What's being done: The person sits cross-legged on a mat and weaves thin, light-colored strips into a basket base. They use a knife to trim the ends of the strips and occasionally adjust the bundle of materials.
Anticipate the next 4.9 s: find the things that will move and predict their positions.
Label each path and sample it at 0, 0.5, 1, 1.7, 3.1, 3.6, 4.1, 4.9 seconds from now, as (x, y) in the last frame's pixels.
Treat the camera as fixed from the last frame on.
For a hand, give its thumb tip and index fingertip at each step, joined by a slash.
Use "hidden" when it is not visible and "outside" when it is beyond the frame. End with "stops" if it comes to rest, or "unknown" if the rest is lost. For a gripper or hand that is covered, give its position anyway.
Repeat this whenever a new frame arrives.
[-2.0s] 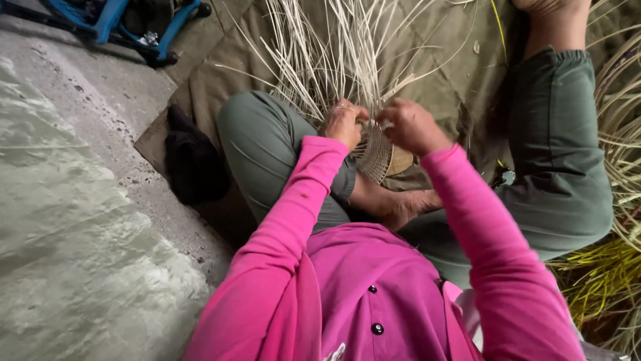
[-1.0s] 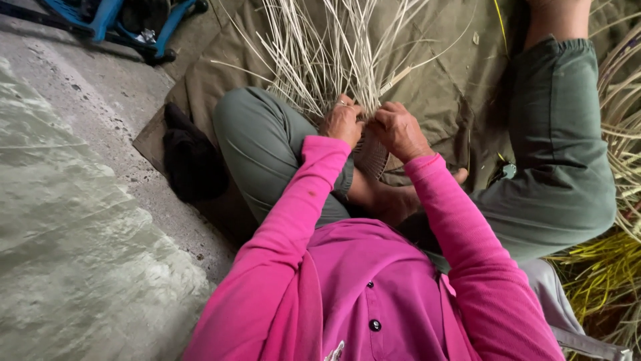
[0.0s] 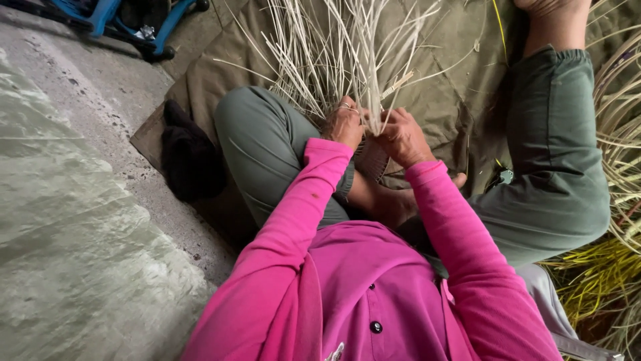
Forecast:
bunch of thin pale strips: (369, 72) (366, 67) (374, 69) (385, 72) (380, 77) (371, 78) (373, 78) (376, 80)
left hand: (365, 121)/(359, 116) (362, 118)/(356, 112) (364, 125)/(364, 121) (368, 127)/(365, 124) (374, 127)/(370, 125) (368, 124)/(366, 121) (372, 123)/(368, 116) (376, 124)/(371, 121)
right hand: (370, 133)/(376, 134) (368, 121)/(376, 123) (371, 117)/(383, 114) (382, 122)/(390, 118) stops

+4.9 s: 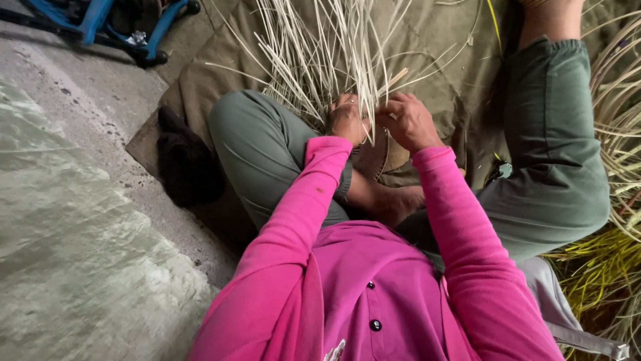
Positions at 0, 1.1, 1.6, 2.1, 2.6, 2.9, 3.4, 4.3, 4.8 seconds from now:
partly woven straw basket: (364, 140) (365, 141) (364, 143) (363, 140) (362, 142) (362, 142) (382, 138) (377, 131) (377, 130)
bunch of thin pale strips: (366, 75) (368, 75) (369, 75) (375, 53) (369, 121) (392, 158) (406, 176) (393, 164) (393, 164)
left hand: (368, 119)/(363, 116) (370, 121)/(363, 115) (371, 121)/(360, 118) (380, 114)/(370, 104) (342, 43)/(339, 38) (328, 2)/(318, 21) (401, 98)/(408, 78) (381, 99)/(378, 96) (378, 99)/(378, 90)
right hand: (376, 120)/(378, 117) (385, 119)/(391, 120) (379, 134)/(386, 124) (372, 74)/(365, 85) (414, 198)/(394, 189) (469, 286)/(443, 283) (442, 142)/(423, 132) (385, 106)/(382, 100) (391, 107)/(398, 97)

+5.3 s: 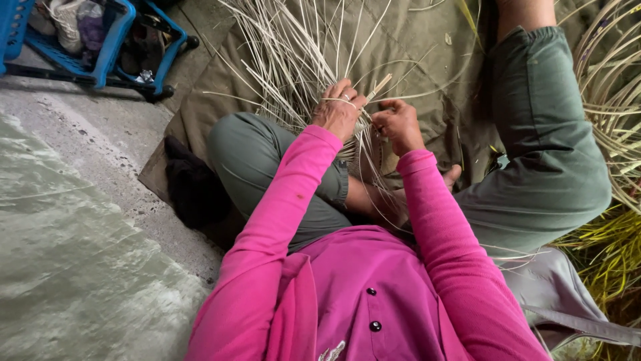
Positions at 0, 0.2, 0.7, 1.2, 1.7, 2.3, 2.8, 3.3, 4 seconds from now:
left hand: (361, 112)/(363, 104) (364, 112)/(359, 110) (363, 108)/(362, 106) (359, 103)/(367, 98) (365, 112)/(360, 113) (363, 111)/(357, 111) (372, 124)/(371, 120) (365, 120)/(364, 118) (365, 117)/(364, 115)
right hand: (373, 117)/(379, 104) (375, 117)/(379, 102) (374, 115)/(375, 99) (422, 95)/(428, 81) (436, 94)/(441, 107) (372, 116)/(371, 118) (377, 122)/(377, 127) (373, 119)/(371, 120) (371, 113)/(371, 109)

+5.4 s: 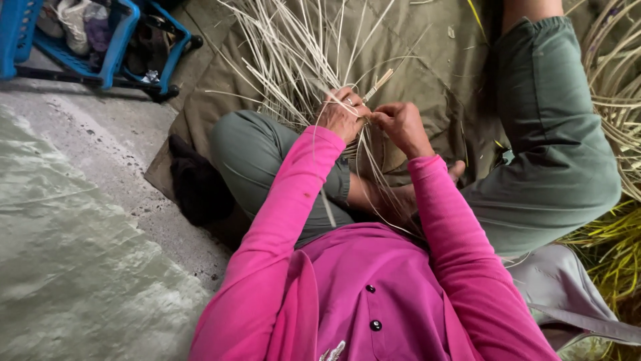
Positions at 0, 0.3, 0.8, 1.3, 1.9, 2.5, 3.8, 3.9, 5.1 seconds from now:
partly woven straw basket: (361, 140) (357, 140) (358, 141) (358, 142) (354, 140) (357, 142) (348, 139) stops
left hand: (365, 118)/(366, 117) (359, 109)/(358, 107) (361, 119)/(366, 107) (371, 123)/(372, 117) (358, 109)/(359, 105) (356, 110)/(363, 94) (346, 136)/(345, 138) (343, 133)/(346, 139) (332, 129)/(338, 139)
right hand: (372, 117)/(371, 117) (368, 116)/(370, 114) (378, 106)/(382, 100) (393, 87)/(397, 83) (366, 116)/(366, 112) (389, 93)/(393, 91) (362, 115)/(363, 116) (362, 115)/(362, 117) (340, 130)/(348, 121)

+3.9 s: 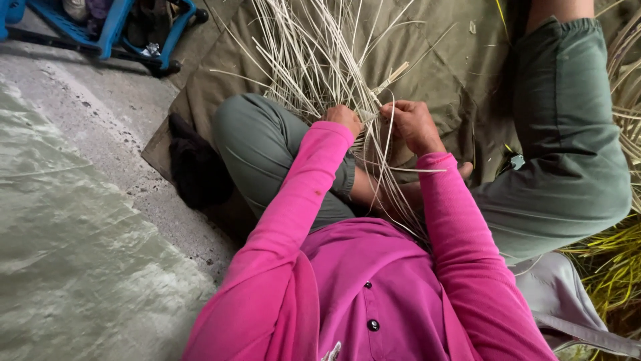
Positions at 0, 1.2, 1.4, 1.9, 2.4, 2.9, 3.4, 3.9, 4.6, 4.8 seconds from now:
left hand: (358, 126)/(360, 133) (348, 121)/(353, 132) (347, 105)/(351, 112) (347, 98)/(354, 101) (350, 122)/(351, 125) (351, 123)/(350, 126) (357, 123)/(356, 125) (356, 144)/(348, 147) (361, 142)/(353, 145) (351, 140)/(345, 146)
right hand: (381, 109)/(380, 111) (358, 123)/(366, 115) (363, 118)/(366, 110) (359, 119)/(363, 114) (358, 126)/(361, 122) (358, 125)/(363, 122) (379, 115)/(378, 98) (376, 109)/(377, 108) stops

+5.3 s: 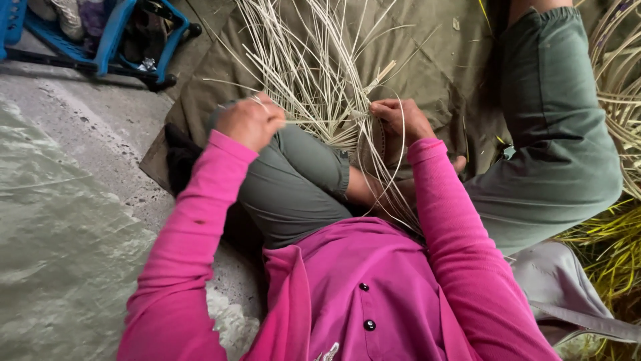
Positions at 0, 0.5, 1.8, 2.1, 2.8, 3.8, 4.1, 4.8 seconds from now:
bunch of thin pale strips: (382, 174) (382, 174) (357, 64) (354, 60) (348, 63) (341, 66) (341, 64) (337, 55)
left hand: (282, 121)/(277, 123) (229, 109)/(229, 106) (347, 120)/(349, 122) (350, 115)/(351, 103) (350, 114)/(349, 117) (348, 113)/(345, 114) (347, 114)/(343, 114) (353, 120)/(342, 109)
right hand: (369, 109)/(369, 109) (377, 110)/(377, 111) (384, 74)/(377, 75) (381, 116)/(373, 105) (361, 114)/(365, 115) (352, 122)/(360, 124) (352, 122)/(361, 122) (338, 101)/(355, 104)

